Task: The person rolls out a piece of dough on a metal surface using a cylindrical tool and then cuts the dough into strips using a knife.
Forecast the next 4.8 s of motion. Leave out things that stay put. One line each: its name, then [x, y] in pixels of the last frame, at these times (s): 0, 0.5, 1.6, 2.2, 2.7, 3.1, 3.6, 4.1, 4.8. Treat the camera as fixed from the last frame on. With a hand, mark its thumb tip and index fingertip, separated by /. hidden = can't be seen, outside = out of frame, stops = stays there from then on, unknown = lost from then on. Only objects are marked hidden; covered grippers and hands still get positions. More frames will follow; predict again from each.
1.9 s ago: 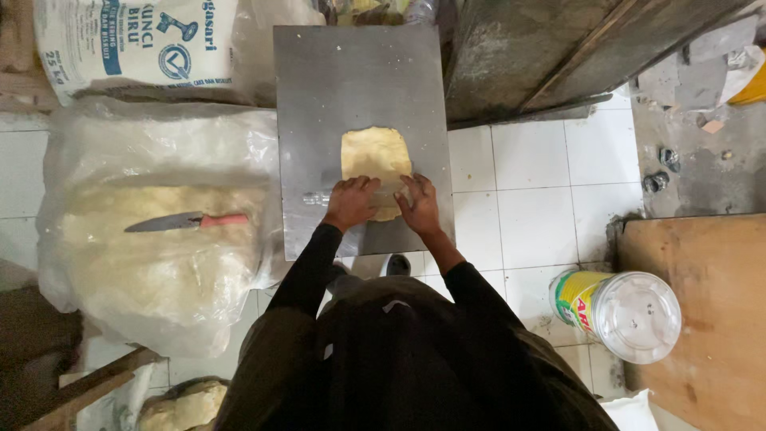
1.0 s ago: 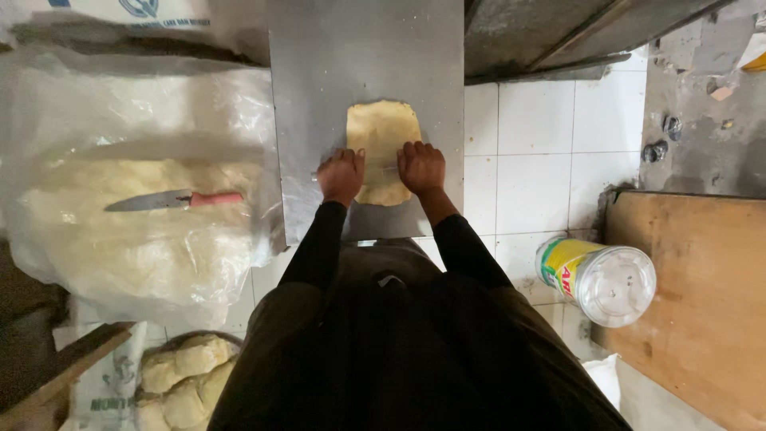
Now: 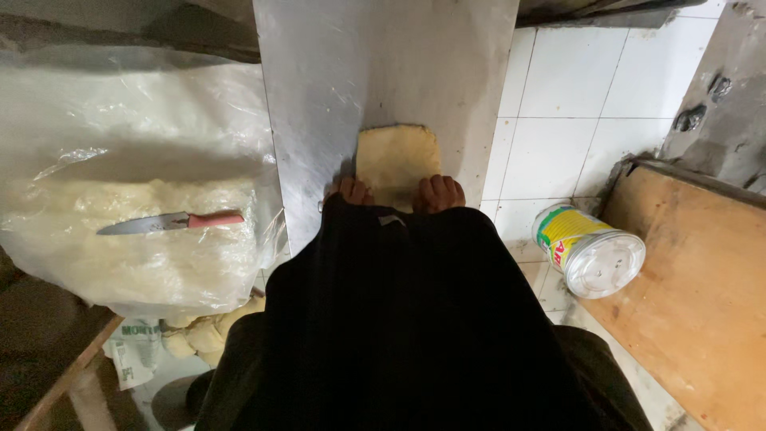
clear cylindrical rolling pin: [396, 200] [389, 210] [383, 222] [384, 214] [383, 214] [385, 219] [382, 215] stops
flattened sheet of dough: [397, 174] [392, 192] [390, 190] [389, 188] [391, 181] [393, 174] [391, 181] [398, 165] [394, 172]
left hand: [370, 195]/[361, 192] [362, 198]/[346, 195] [357, 214]/[353, 210] [361, 200]/[351, 201] [358, 205]/[349, 204] [361, 215]/[357, 208] [358, 203]/[350, 205] [358, 215]/[353, 212] [357, 207]/[349, 209]
right hand: [418, 189]/[424, 189] [412, 227]/[422, 195] [412, 215]/[418, 214] [393, 217]/[420, 200] [395, 217]/[417, 211] [410, 215]/[419, 208] [400, 212]/[416, 203] [401, 218]/[415, 211] [400, 212]/[415, 207]

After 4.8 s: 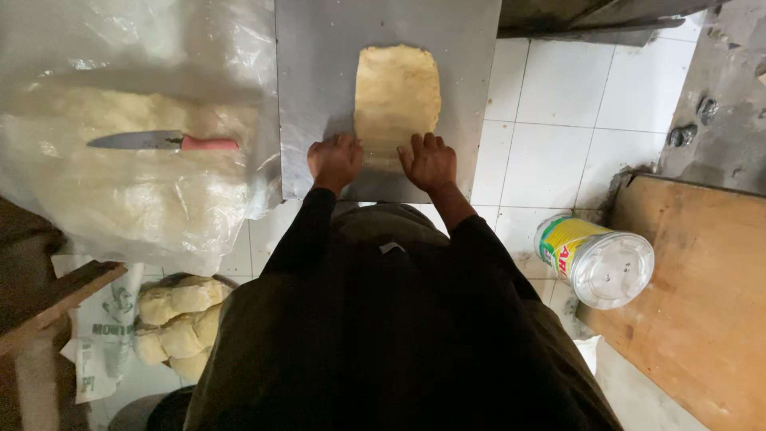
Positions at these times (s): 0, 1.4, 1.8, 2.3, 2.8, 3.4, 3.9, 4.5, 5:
clear cylindrical rolling pin: [379, 153] [384, 137] [388, 126] [383, 124] [388, 103] [387, 99] [386, 86] [387, 83] [385, 75]
flattened sheet of dough: [396, 107] [391, 125] [391, 124] [391, 122] [390, 129] [389, 116] [389, 121] [392, 125] [391, 106]
left hand: [358, 143]/[350, 146] [361, 117]/[350, 123] [364, 113]/[352, 118] [361, 107]/[351, 112] [361, 85]/[348, 93] [365, 82]/[350, 86] [362, 70]/[348, 82] [361, 68]/[351, 76] [359, 64]/[349, 69]
right hand: [401, 148]/[416, 145] [411, 114]/[427, 117] [416, 111]/[425, 111] [412, 106]/[420, 104] [418, 87]/[435, 95] [420, 82]/[429, 79] [417, 67]/[430, 71] [422, 67]/[431, 68] [419, 56]/[425, 52]

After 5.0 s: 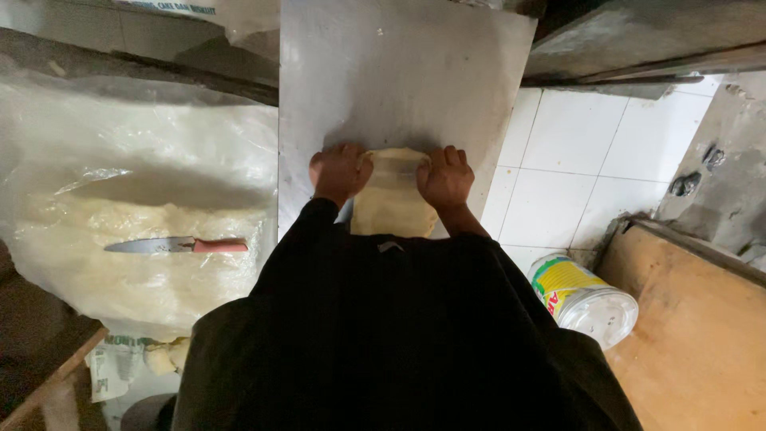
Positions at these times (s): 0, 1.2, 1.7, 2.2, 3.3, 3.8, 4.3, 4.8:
clear cylindrical rolling pin: [390, 172] [387, 259] [380, 250] [387, 200] [393, 148] [402, 203] [405, 263] [411, 239]
flattened sheet of dough: [394, 204] [399, 228] [391, 230] [394, 208] [401, 198] [403, 211] [408, 226] [406, 225]
left hand: [365, 156]/[354, 157] [369, 248]/[353, 238] [359, 241]/[356, 236] [362, 171]/[356, 178] [359, 124]/[357, 137] [385, 199]/[367, 187] [395, 263]/[381, 245] [400, 230]/[396, 221]
right hand: [425, 162]/[432, 159] [412, 261]/[425, 248] [405, 251]/[416, 237] [416, 192]/[424, 193] [421, 128]/[434, 134] [417, 220]/[440, 185] [417, 266]/[442, 250] [441, 228]/[447, 226]

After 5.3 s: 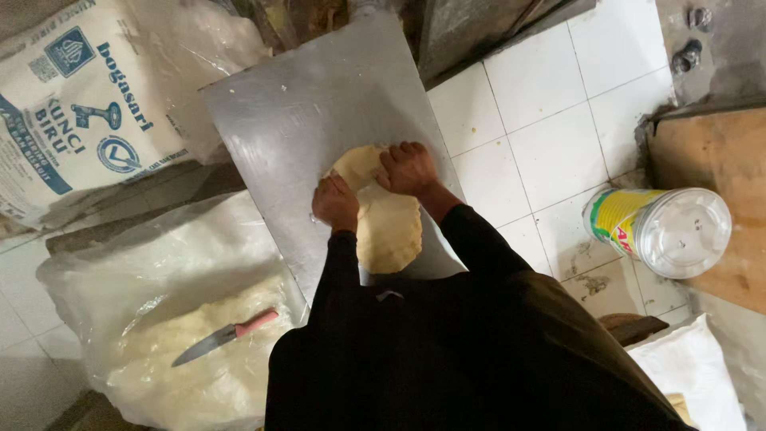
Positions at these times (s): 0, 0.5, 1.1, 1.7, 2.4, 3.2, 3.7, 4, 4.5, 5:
clear cylindrical rolling pin: [367, 189] [361, 172] [388, 237] [376, 248] [342, 182] [376, 201] [406, 254] [401, 238] [381, 214] [366, 171]
flattened sheet of dough: [377, 210] [386, 219] [377, 216] [366, 215] [368, 217] [382, 193] [383, 200] [382, 194] [371, 198] [368, 182]
left hand: [335, 173]/[337, 184] [328, 149]/[327, 158] [378, 243]/[358, 235] [356, 250]/[348, 244] [305, 177]/[302, 176] [356, 201]/[342, 199] [397, 258]/[376, 250] [379, 237]/[372, 236] [351, 210]/[352, 215] [328, 169]/[329, 174]
right hand: [377, 171]/[388, 161] [365, 136]/[378, 120] [408, 243]/[408, 213] [396, 247]/[390, 230] [355, 163]/[361, 149] [391, 213]/[399, 176] [423, 254]/[426, 228] [418, 227]/[421, 211] [399, 190]/[400, 181] [381, 136]/[388, 135]

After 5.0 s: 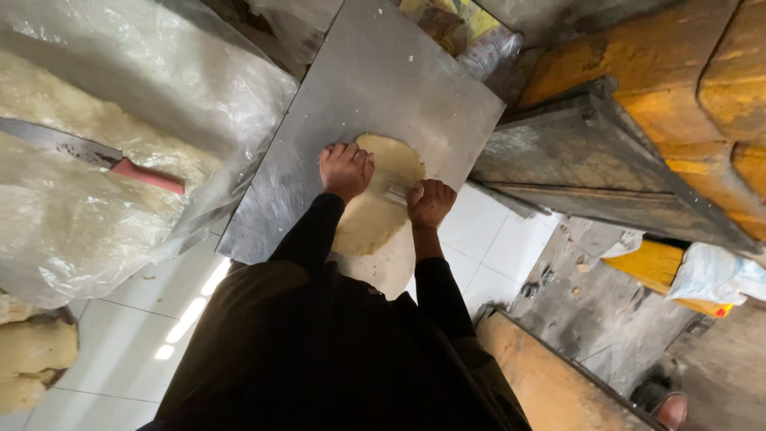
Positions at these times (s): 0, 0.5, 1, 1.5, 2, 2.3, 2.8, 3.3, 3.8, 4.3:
clear cylindrical rolling pin: [385, 188] [401, 161] [409, 140] [359, 204] [335, 239] [336, 223] [348, 200] [357, 181] [366, 159] [375, 133]
flattened sheet of dough: [377, 195] [383, 197] [390, 183] [374, 186] [369, 192] [367, 184] [372, 173] [368, 171] [369, 161] [366, 161]
left hand: [371, 155]/[364, 158] [383, 128]/[377, 133] [396, 100]/[386, 106] [350, 190]/[335, 175] [322, 218]/[313, 210] [319, 201]/[315, 199] [334, 171]/[330, 172] [343, 145]/[338, 149] [352, 134]/[345, 132] [359, 105]/[352, 103]
right hand: [419, 183]/[420, 187] [435, 154]/[437, 163] [437, 130]/[444, 135] [368, 223]/[390, 207] [357, 242]/[367, 236] [356, 227]/[367, 222] [364, 204]/[380, 197] [376, 181]/[390, 186] [380, 162]/[400, 166] [390, 140]/[412, 145]

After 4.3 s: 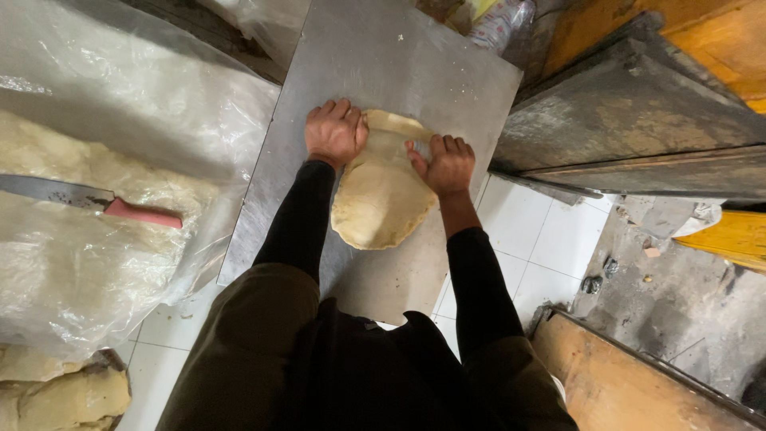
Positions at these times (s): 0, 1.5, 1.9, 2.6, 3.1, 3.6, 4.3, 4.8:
clear cylindrical rolling pin: [388, 145] [372, 270] [386, 248] [398, 181] [407, 161] [412, 125] [397, 158] [387, 195]
flattened sheet of dough: [384, 178] [389, 217] [387, 209] [382, 179] [389, 179] [391, 176] [387, 183] [380, 197]
left hand: [364, 118]/[356, 118] [356, 273]/[361, 246] [376, 232]/[368, 220] [378, 146]/[368, 158] [393, 133]/[382, 138] [389, 78]/[380, 93] [380, 129]/[372, 129] [367, 189]/[364, 170]
right hand: [407, 148]/[433, 148] [376, 283]/[417, 268] [416, 249]/[429, 238] [421, 169]/[435, 176] [437, 151]/[447, 154] [447, 107]/[459, 116] [415, 159]/[449, 142] [395, 213]/[434, 191]

